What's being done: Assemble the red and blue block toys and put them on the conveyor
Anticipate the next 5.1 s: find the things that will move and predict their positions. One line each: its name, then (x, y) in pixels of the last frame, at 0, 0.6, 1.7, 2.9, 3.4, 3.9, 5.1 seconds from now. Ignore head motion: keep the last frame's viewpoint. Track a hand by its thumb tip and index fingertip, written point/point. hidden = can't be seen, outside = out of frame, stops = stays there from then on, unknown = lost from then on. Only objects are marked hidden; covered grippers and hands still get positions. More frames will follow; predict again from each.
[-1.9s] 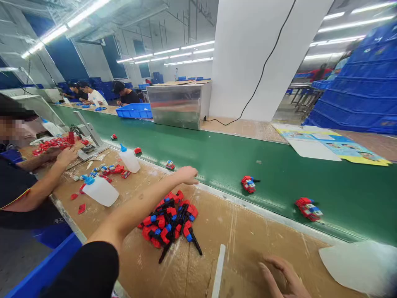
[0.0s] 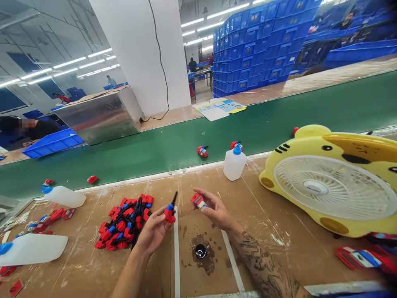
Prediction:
red and blue toy body: (198, 200) (203, 195) (196, 197) (216, 149) stops
red and blue toy body: (92, 180) (92, 180) (92, 180) (92, 180) (92, 180) (145, 175) (200, 199)
red and blue piece with black rod: (170, 212) (212, 247) (186, 194) (216, 146) stops
red and blue piece with black rod: hidden hidden hidden hidden (144, 202) hidden (200, 257)
left hand: (167, 215)/(171, 208) (196, 261)/(209, 263) (189, 204)/(185, 196) (159, 186)/(155, 183) (156, 208)/(154, 200) unknown
right hand: (202, 207)/(194, 189) (200, 200)/(200, 191) (189, 210)/(193, 194) (185, 195)/(188, 194) (126, 174)/(120, 174) (128, 180)/(121, 177) (207, 198)/(200, 193)

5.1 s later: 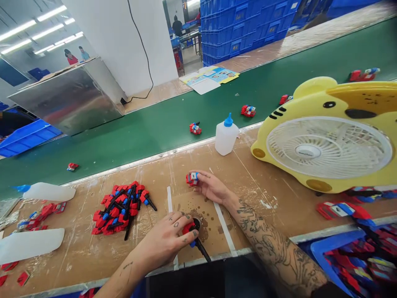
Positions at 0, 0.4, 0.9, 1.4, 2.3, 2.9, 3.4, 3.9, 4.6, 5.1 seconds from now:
red and blue toy body: (192, 178) (197, 175) (188, 181) (191, 166) (174, 148) (164, 137) stops
red and blue toy body: (73, 166) (73, 166) (73, 166) (73, 166) (73, 166) (73, 166) (73, 166) (107, 161) (140, 168) (194, 172)
red and blue piece with black rod: (190, 234) (195, 225) (175, 183) (184, 160) (172, 143) (165, 133) stops
red and blue piece with black rod: hidden hidden hidden hidden hidden hidden (116, 205) (116, 197) (146, 199) (153, 195)
left hand: (184, 236)/(198, 233) (185, 230)/(200, 226) (178, 188)/(175, 179) (197, 170)/(188, 158) (176, 135)/(173, 134) (169, 144)/(166, 136) (134, 187)/(137, 185) (140, 189)/(139, 189) (166, 210)/(168, 207) (160, 195)/(160, 195)
right hand: (197, 177)/(190, 172) (199, 185)/(194, 170) (191, 193)/(187, 174) (193, 177)/(195, 160) (172, 227)/(172, 223) unknown

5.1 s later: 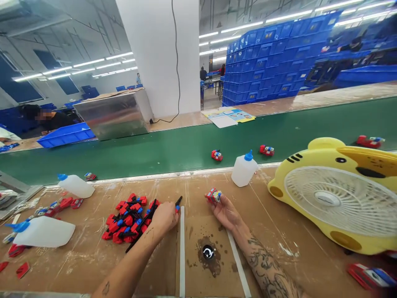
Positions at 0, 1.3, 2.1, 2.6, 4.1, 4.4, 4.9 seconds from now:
red and blue toy body: (213, 196) (205, 204) (203, 198) hidden (220, 157) stops
red and blue toy body: (91, 176) (91, 176) (91, 176) (91, 176) (136, 175) (184, 184) (209, 200)
red and blue piece with black rod: (177, 208) (189, 223) (197, 188) hidden (221, 154) stops
red and blue piece with black rod: hidden hidden hidden hidden (134, 219) (142, 214) (210, 253)
left hand: (176, 213)/(175, 212) (195, 226)/(194, 213) (214, 190)/(207, 182) (200, 158)/(197, 157) (156, 228)/(160, 219) (160, 220)/(163, 206) (203, 263)/(216, 266)
right hand: (222, 196)/(216, 193) (215, 204)/(208, 195) (207, 203)/(214, 187) (204, 205)/(205, 198) (126, 180)/(122, 174) (177, 189)/(176, 179) (212, 201)/(208, 192)

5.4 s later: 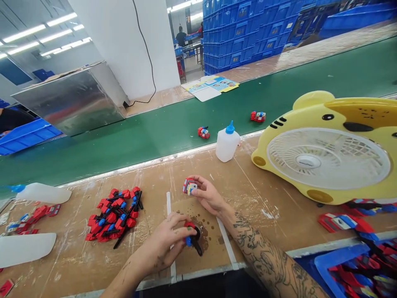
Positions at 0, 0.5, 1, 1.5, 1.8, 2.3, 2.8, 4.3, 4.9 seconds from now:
red and blue toy body: (190, 185) (183, 186) (175, 179) (166, 152) (163, 142) stops
red and blue piece with black rod: (189, 234) (167, 194) (165, 172) (169, 138) (165, 139) stops
left hand: (183, 239)/(198, 234) (176, 199)/(172, 187) (186, 180)/(176, 171) (174, 140)/(172, 140) (176, 145)/(166, 138) (129, 152)/(129, 146) (135, 158)/(127, 150) (140, 165)/(122, 149) (139, 166)/(121, 147)
right hand: (192, 193)/(190, 179) (189, 192)/(187, 180) (181, 196)/(184, 178) (184, 190)/(185, 182) (184, 190)/(185, 186) (177, 154)/(177, 162) (166, 131)/(170, 145) (172, 126)/(179, 144) (173, 126)/(181, 145)

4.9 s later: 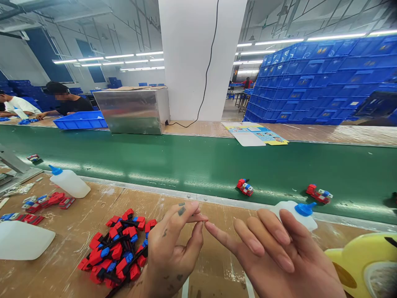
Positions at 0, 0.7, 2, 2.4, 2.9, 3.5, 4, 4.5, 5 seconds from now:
left hand: (196, 224)/(198, 203) (197, 225)/(195, 202) (196, 223)/(192, 201) (197, 225)/(195, 202) (194, 222)/(190, 199) (195, 227)/(211, 202) (198, 241)/(222, 207) (198, 242)/(221, 205) (197, 242)/(208, 202)
right hand: (282, 208)/(293, 246) (279, 207)/(288, 241) (284, 206)/(287, 236) (286, 206)/(287, 235) (259, 227)/(256, 242) (212, 219)/(206, 225) (207, 218)/(205, 227) (212, 212)/(211, 222) (221, 216)/(218, 222)

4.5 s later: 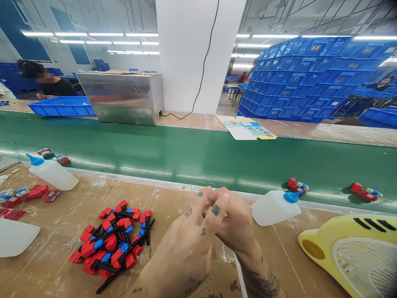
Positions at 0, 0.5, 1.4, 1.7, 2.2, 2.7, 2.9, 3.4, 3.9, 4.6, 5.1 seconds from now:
left hand: (197, 229)/(223, 194) (197, 230)/(211, 191) (202, 235)/(223, 201) (208, 230)/(216, 193) (195, 201)/(178, 179) (195, 205)/(180, 185) (199, 210)/(189, 191) (200, 209)/(190, 191) (197, 210)/(191, 191) stops
right hand: (210, 201)/(210, 210) (220, 205)/(218, 211) (221, 202)/(226, 212) (223, 205)/(231, 212) (259, 192)/(265, 227) (274, 191)/(276, 230) (291, 192)/(287, 235) (295, 192)/(287, 235) (297, 191)/(286, 235) (296, 192)/(287, 235) (291, 190)/(287, 232)

